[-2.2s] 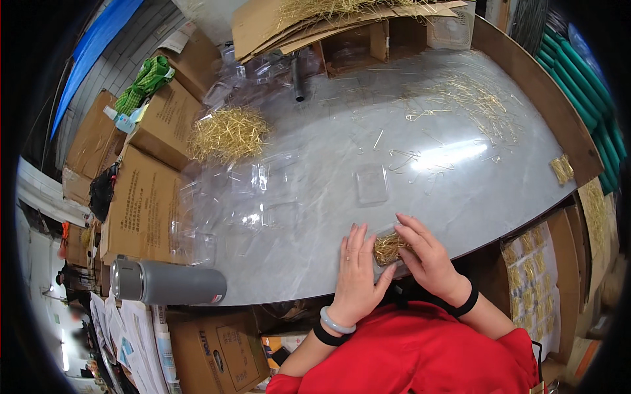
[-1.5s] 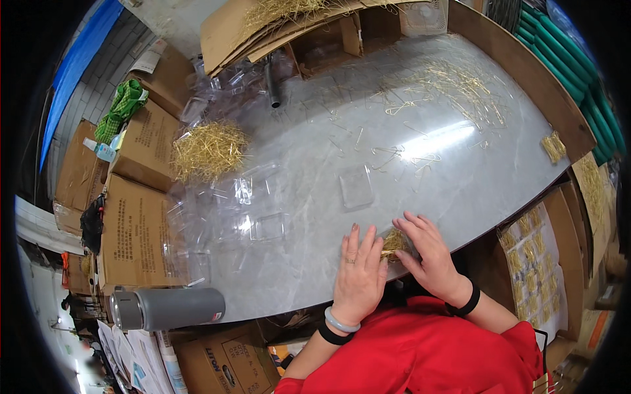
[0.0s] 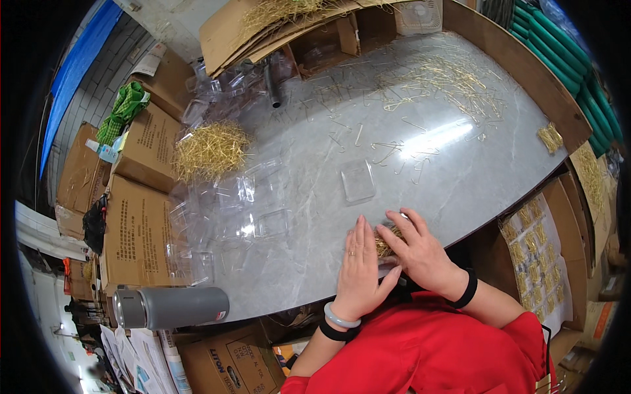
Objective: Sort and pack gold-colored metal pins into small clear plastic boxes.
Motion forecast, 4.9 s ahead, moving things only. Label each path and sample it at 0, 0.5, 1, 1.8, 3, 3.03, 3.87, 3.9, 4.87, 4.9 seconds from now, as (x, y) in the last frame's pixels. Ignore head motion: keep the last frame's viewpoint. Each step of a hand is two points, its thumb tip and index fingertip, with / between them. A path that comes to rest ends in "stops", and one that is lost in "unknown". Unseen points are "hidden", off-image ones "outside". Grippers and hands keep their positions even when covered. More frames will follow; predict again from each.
clear plastic box filled with gold pins: (387, 241) (389, 236) (392, 240) (402, 233) (507, 166) (515, 164) (534, 145) stops
empty clear plastic box: (358, 181) (358, 181) (358, 181) (358, 181) (358, 181) (358, 181) (358, 181) (358, 181) (363, 210) (363, 212)
left hand: (393, 266)/(367, 223) (396, 256)/(376, 220) (396, 257)/(378, 221) (397, 260)/(382, 222) (389, 269)/(365, 227) (389, 268)/(365, 227) (400, 262)/(376, 227) (401, 262)/(377, 228) (400, 257)/(385, 229) (399, 257)/(384, 229)
right hand: (390, 257)/(382, 229) (399, 251)/(390, 215) (402, 254)/(392, 219) (416, 242)/(408, 205) (500, 186)/(511, 166) (511, 180)/(522, 162) (465, 128)/(466, 100) (446, 128)/(442, 98) (396, 216)/(377, 179) (396, 219)/(377, 182)

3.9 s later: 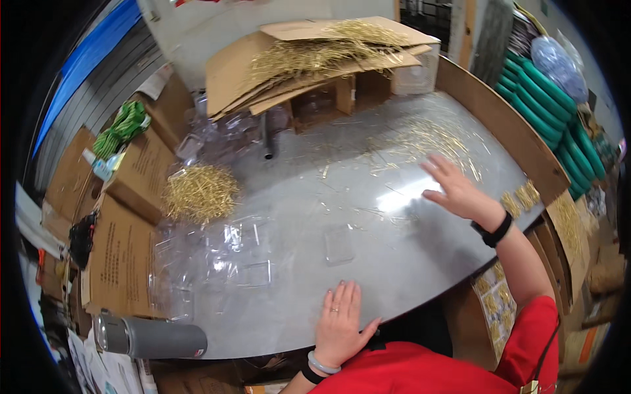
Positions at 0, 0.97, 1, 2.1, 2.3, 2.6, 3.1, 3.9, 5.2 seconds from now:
empty clear plastic box: (339, 244) (345, 270) (345, 272) (325, 312) (324, 311) (321, 314) (293, 300) stops
bunch of gold metal pins: hidden (383, 233) (384, 236) (384, 277) (374, 282) (370, 286) (372, 290) (369, 299) (372, 300)
left hand: (377, 317)/(357, 286) (376, 313)/(364, 287) (376, 313)/(363, 287) (350, 329)/(333, 302) (352, 326)/(329, 297) (345, 333)/(335, 302) (300, 317)/(262, 297) (368, 311)/(362, 285) (368, 309)/(359, 280)
right hand: (430, 194)/(430, 164) (375, 275)/(360, 239) (375, 278)/(360, 242) (380, 300)/(390, 265) (371, 300)/(370, 272) (372, 306)/(365, 285) (375, 304)/(369, 286) (382, 302)/(375, 286) (378, 307)/(367, 278)

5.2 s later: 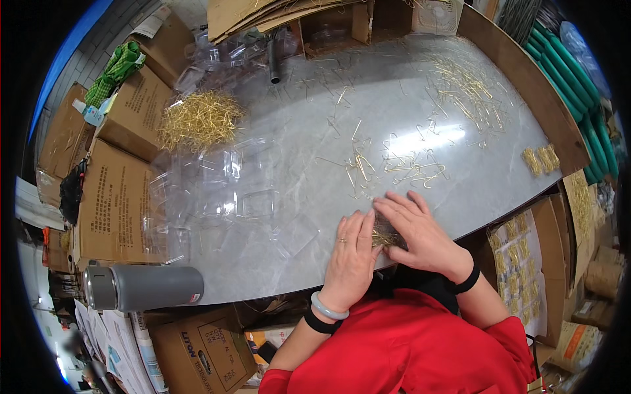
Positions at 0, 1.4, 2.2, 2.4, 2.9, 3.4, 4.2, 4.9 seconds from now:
bunch of gold metal pins: (384, 236) (385, 233) (375, 244) (371, 242) (366, 240) (371, 239) (392, 236) (388, 237)
left hand: (377, 247)/(370, 212) (378, 249)/(375, 216) (373, 253)/(363, 209) (372, 257)/(356, 207) (360, 259)/(347, 206) (362, 262)/(356, 218) (382, 250)/(382, 218) (376, 249)/(379, 225)
right hand: (389, 246)/(379, 211) (399, 246)/(389, 215) (383, 251)/(372, 223) (379, 253)/(367, 221) (379, 249)/(371, 226) (387, 247)/(373, 225) (398, 248)/(393, 214) (439, 188)/(438, 163)

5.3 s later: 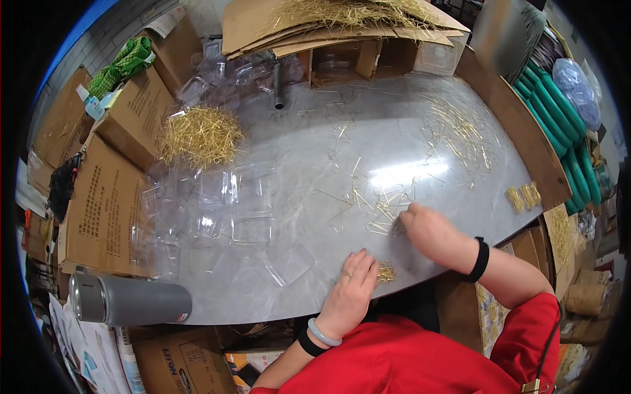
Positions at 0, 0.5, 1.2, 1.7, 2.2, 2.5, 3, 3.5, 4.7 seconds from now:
bunch of gold metal pins: (384, 273) (383, 275) (380, 274) (380, 271) (380, 270) (379, 269) (376, 263) (381, 263) (371, 270)
left hand: (374, 283)/(375, 262) (375, 285)/(377, 264) (374, 282)/(368, 251) (373, 280)/(365, 245) (373, 280)/(364, 245) (372, 280)/(364, 245) (371, 279)/(360, 242) (370, 280)/(374, 248) (367, 280)/(364, 244)
right hand: (415, 222)/(413, 217) (391, 210)/(392, 194) (406, 249)/(395, 231) (403, 196)/(406, 181) (383, 237)/(382, 222) (390, 225)/(381, 215) (394, 258)/(379, 242) (402, 255)/(392, 247) (379, 277)/(376, 257)

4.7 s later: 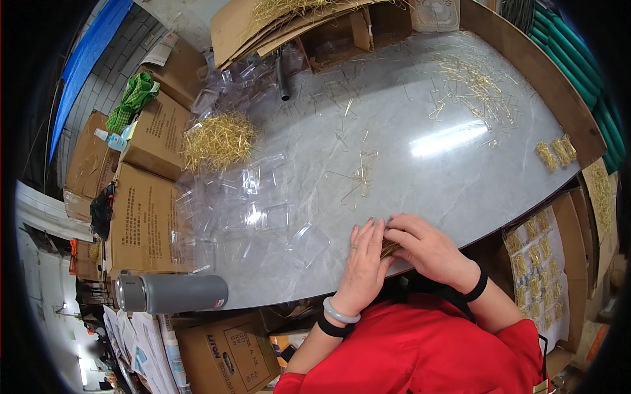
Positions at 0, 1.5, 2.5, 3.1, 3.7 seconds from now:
left hand: (389, 257)/(380, 220) (398, 255)/(388, 226) (394, 259)/(393, 235) (395, 257)/(383, 232) (393, 255)/(378, 223)
right hand: (398, 253)/(391, 232) (381, 186)/(376, 182) (389, 208)/(377, 198) (395, 222)/(384, 219) (409, 223)/(389, 213)

